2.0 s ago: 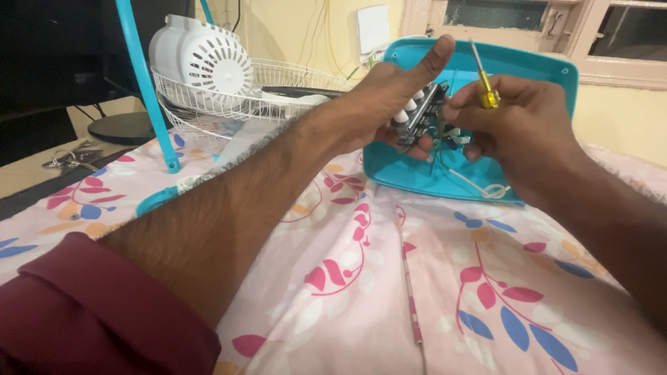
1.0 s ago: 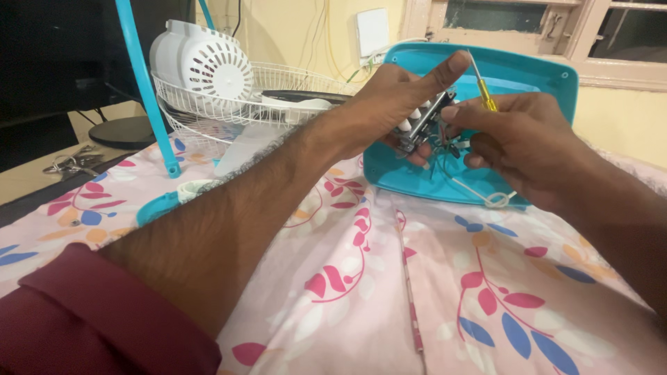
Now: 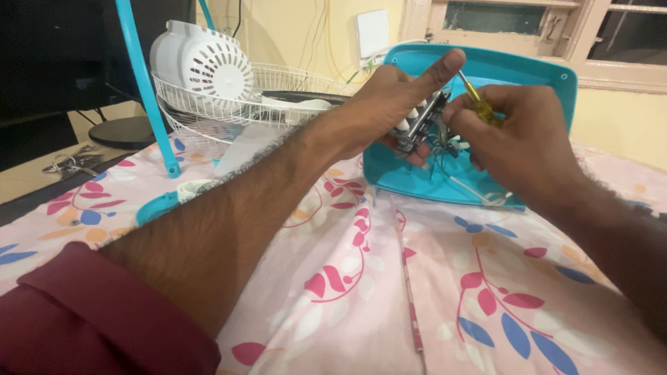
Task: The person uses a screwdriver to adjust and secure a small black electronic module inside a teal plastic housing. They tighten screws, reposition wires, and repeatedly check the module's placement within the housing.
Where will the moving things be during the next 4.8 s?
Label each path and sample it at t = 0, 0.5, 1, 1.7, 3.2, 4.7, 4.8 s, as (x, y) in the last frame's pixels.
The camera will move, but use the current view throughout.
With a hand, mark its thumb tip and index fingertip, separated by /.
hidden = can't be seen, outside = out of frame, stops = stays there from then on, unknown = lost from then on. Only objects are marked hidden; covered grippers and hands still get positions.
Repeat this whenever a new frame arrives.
yellow-handled screwdriver: (483, 108) (478, 105) (479, 96) (486, 113) (490, 100) (480, 94) (475, 94)
left hand: (454, 53)/(430, 129) (452, 46)/(447, 122) (447, 136)/(455, 106) (452, 104)/(434, 122) (455, 117)/(445, 109) (455, 121)/(451, 104) (453, 124)/(452, 104)
right hand: (452, 115)/(450, 122) (457, 105)/(459, 107) (462, 112)/(447, 130) (450, 121)/(456, 114) (466, 116)/(480, 128) (468, 110)/(461, 129) (464, 112)/(466, 134)

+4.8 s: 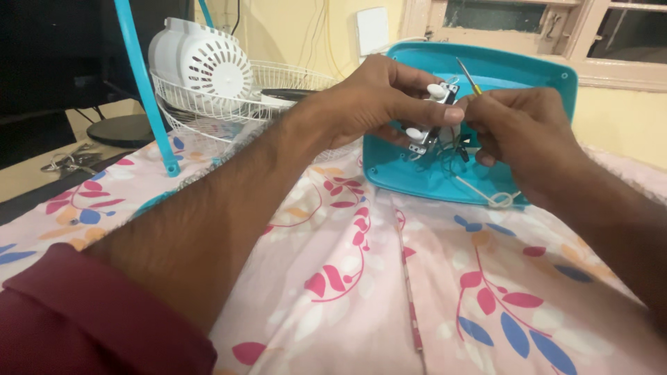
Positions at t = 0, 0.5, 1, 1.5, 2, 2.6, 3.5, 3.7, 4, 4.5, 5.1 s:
yellow-handled screwdriver: (477, 90) (496, 99) (490, 109) (483, 94) (481, 94) (499, 120) (492, 97) (494, 99) (476, 106) (484, 98) (488, 91)
black switch module with white buttons: (432, 119) (434, 115) (430, 120) (432, 117) (435, 113) (443, 99) (440, 98) (444, 102) (429, 123) (441, 121) (436, 122)
teal plastic fan base housing: (469, 124) (469, 124) (469, 124) (469, 124) (469, 124) (469, 124) (469, 124) (469, 124) (478, 125) (493, 122) (493, 125)
left hand: (455, 119)/(454, 100) (457, 111)/(448, 103) (456, 116)/(449, 106) (456, 117)/(452, 98) (453, 125)/(450, 86) (429, 140)/(463, 80) (389, 92)/(404, 65) (390, 74)/(372, 37) (391, 98)/(375, 99) (419, 103)/(401, 87) (439, 129)/(403, 108)
right hand: (466, 108)/(467, 130) (464, 109)/(457, 111) (460, 114)/(458, 118) (470, 102)/(462, 126) (464, 101)/(460, 132) (486, 86)/(460, 110) (464, 100)/(463, 95) (463, 101)/(461, 97) (441, 116)/(447, 102) (449, 114)/(455, 101) (457, 111)/(471, 90)

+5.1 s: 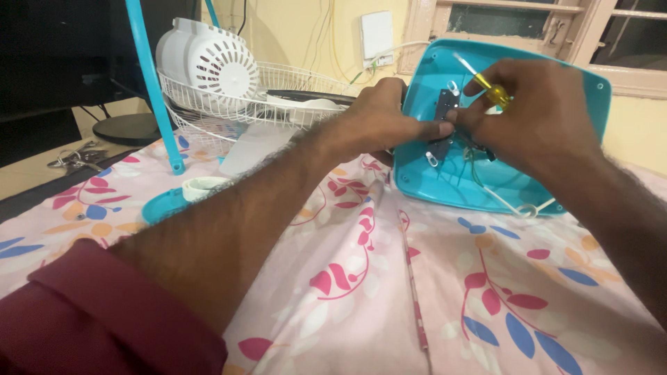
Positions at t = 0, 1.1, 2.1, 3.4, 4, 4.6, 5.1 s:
yellow-handled screwdriver: (496, 94) (509, 124) (495, 124) (469, 141) (475, 140) (515, 179) (543, 252)
left hand: (447, 131)/(409, 109) (440, 132)/(409, 114) (441, 130)/(417, 126) (442, 130)/(418, 121) (444, 130)/(419, 121) (437, 128)/(423, 119) (436, 128)/(417, 120)
right hand: (464, 113)/(479, 92) (469, 137)/(475, 126) (457, 140)/(460, 127) (431, 175)/(470, 118) (440, 158)/(471, 119) (491, 192)/(506, 202) (553, 196)/(557, 198)

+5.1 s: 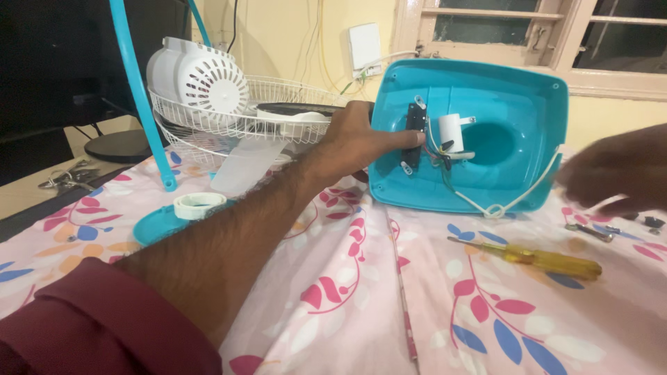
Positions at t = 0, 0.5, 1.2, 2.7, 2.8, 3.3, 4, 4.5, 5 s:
right hand: (536, 202)/(540, 203) (572, 233)/(578, 235) (550, 133)/(549, 136) (422, 105)/(425, 100) (422, 104)/(426, 99) (419, 102)/(432, 95) (423, 91)/(438, 112) (424, 108)/(435, 101) (420, 95)/(428, 111)

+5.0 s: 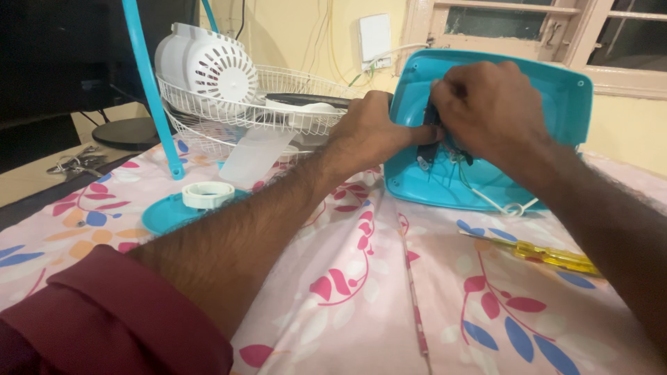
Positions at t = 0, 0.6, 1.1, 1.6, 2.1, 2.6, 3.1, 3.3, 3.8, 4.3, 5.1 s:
left hand: (437, 139)/(409, 131) (436, 137)/(407, 128) (436, 139)/(404, 129) (435, 140)/(401, 128) (434, 139)/(403, 131) (437, 141)/(397, 124) (435, 139)/(402, 126) (435, 141)/(398, 128) (436, 140)/(400, 126) (437, 140)/(403, 120) (440, 137)/(413, 130)
right hand: (438, 85)/(446, 103) (438, 90)/(446, 95) (440, 97)/(451, 97) (440, 97)/(455, 97) (440, 98)/(455, 96) (437, 95)/(453, 103) (436, 93)/(455, 96) (435, 100)/(455, 97) (436, 87)/(447, 104) (437, 95)/(451, 101) unknown

